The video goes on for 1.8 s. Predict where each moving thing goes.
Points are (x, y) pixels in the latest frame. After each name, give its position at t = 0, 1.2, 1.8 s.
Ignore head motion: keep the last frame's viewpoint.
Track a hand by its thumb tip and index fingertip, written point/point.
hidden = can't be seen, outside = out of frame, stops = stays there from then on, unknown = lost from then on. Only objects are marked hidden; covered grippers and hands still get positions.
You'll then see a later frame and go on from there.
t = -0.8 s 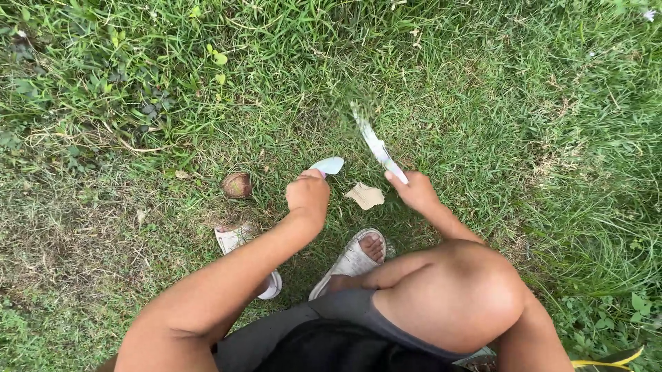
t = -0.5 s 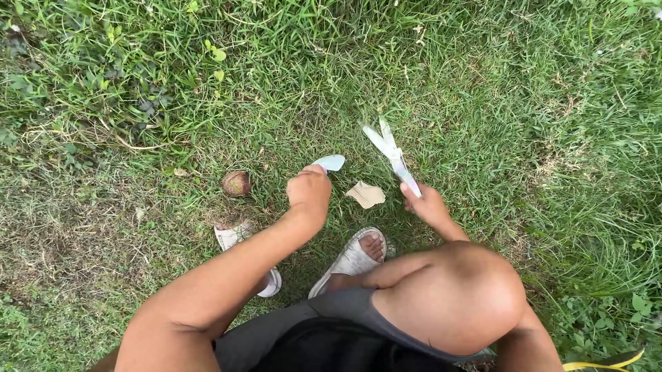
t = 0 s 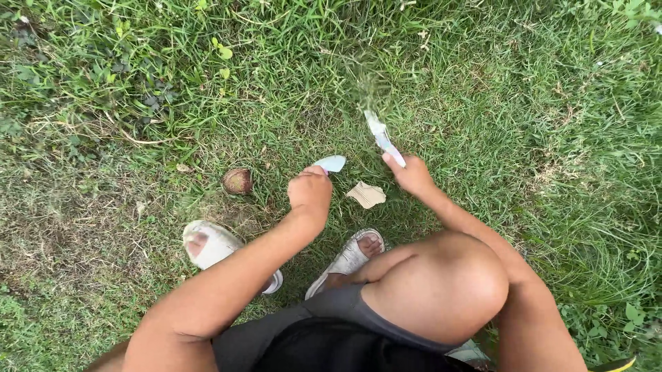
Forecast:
white grass shears: (383, 138) (389, 163) (342, 166)
light blue garden trowel: (328, 165) (296, 177) (282, 164)
left hand: (312, 188)/(304, 171) (291, 187)/(287, 178) (259, 180)/(257, 161)
right hand: (386, 158)/(398, 174) (401, 195)/(413, 187) (348, 195)/(354, 200)

